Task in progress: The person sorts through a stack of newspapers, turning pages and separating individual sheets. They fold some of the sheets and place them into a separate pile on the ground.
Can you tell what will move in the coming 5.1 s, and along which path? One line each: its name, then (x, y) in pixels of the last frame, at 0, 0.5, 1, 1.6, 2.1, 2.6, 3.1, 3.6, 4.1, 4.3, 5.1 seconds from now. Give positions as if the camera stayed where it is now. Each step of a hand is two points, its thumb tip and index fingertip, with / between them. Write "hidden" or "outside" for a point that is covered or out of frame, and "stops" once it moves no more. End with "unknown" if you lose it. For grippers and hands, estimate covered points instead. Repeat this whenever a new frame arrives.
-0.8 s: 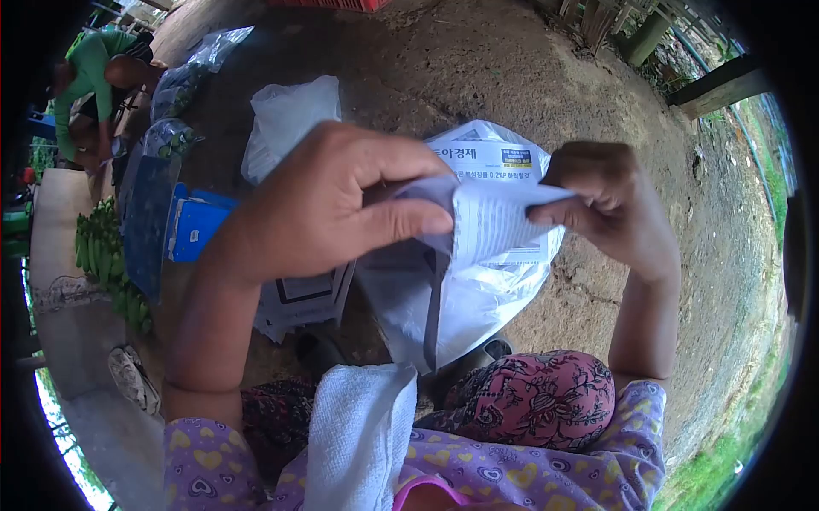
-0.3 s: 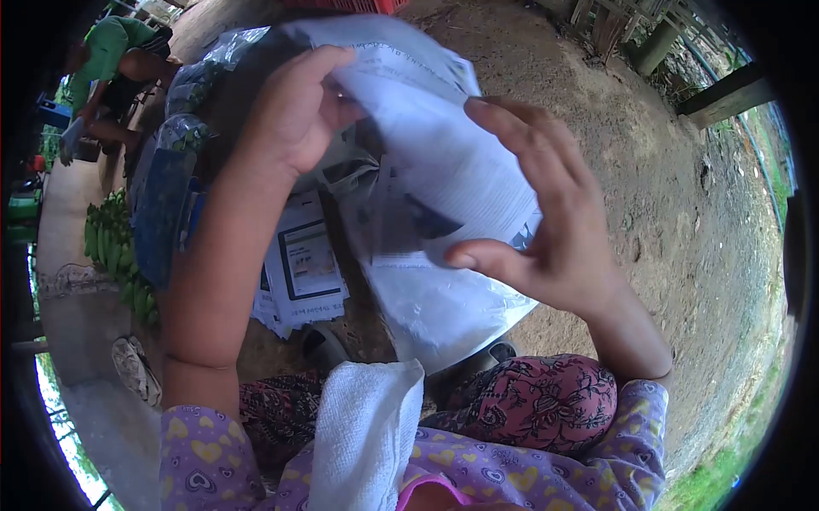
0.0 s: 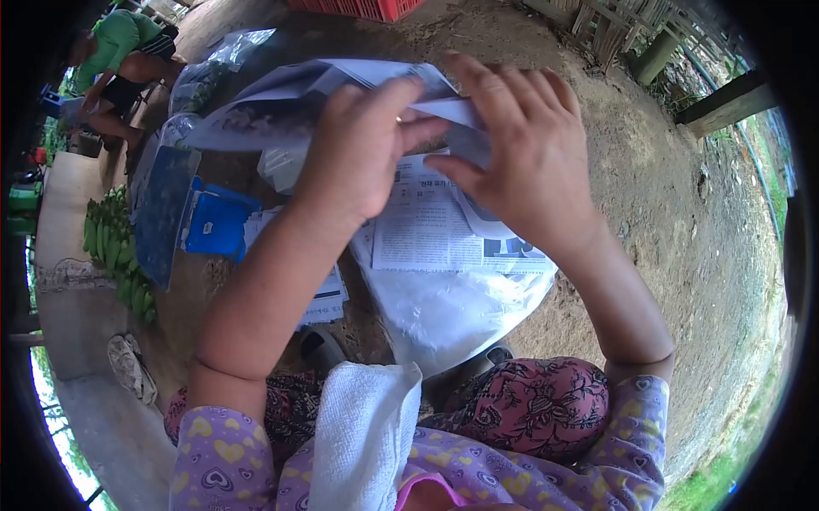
double-page newspaper sheet with photos: (339, 102) (479, 179) (446, 260) (446, 262) (455, 261) (456, 265) (458, 261) (458, 267) (458, 267) (461, 258) (454, 271)
left hand: (411, 81)/(430, 78) (382, 136)/(366, 108) (411, 183)/(411, 173) (445, 202)/(451, 189) (457, 214)/(462, 190) (460, 213)/(467, 185) (459, 211)/(464, 180) (460, 211)/(465, 181) (462, 210)/(468, 180) (463, 203)/(467, 172) (430, 198)/(413, 191)
right hand: (454, 152)/(463, 63) (505, 130)/(505, 99) (495, 185)/(504, 173) (495, 186)/(502, 182) (555, 195)/(557, 195) (570, 207)/(566, 210) (567, 215)/(561, 218) (562, 242)/(558, 243) (565, 237)/(565, 238) (550, 191)/(555, 176) (467, 192)/(469, 186)

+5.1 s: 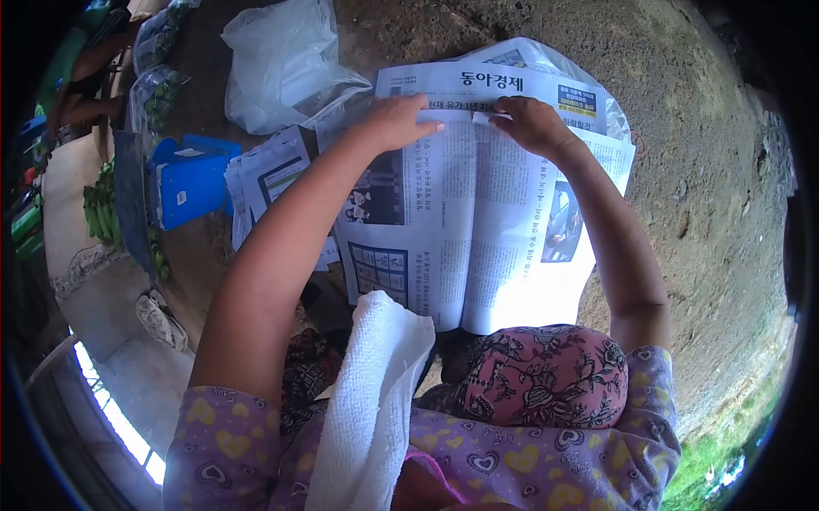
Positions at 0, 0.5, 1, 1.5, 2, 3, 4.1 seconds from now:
double-page newspaper sheet with photos: (471, 224) (475, 219) (474, 216) (473, 215) (474, 217) (475, 223) (481, 196)
left hand: (440, 127)/(418, 114) (478, 109)/(465, 107) (478, 104)/(464, 110) (480, 103)/(466, 109) (476, 101)/(467, 101) (468, 149)/(486, 123) (469, 149)/(481, 121)
right hand: (491, 120)/(495, 110) (492, 123)/(494, 109) (486, 117)/(491, 113) (489, 117)/(498, 119) (609, 176)/(609, 168) (611, 200)/(606, 197) (620, 176)/(619, 172)

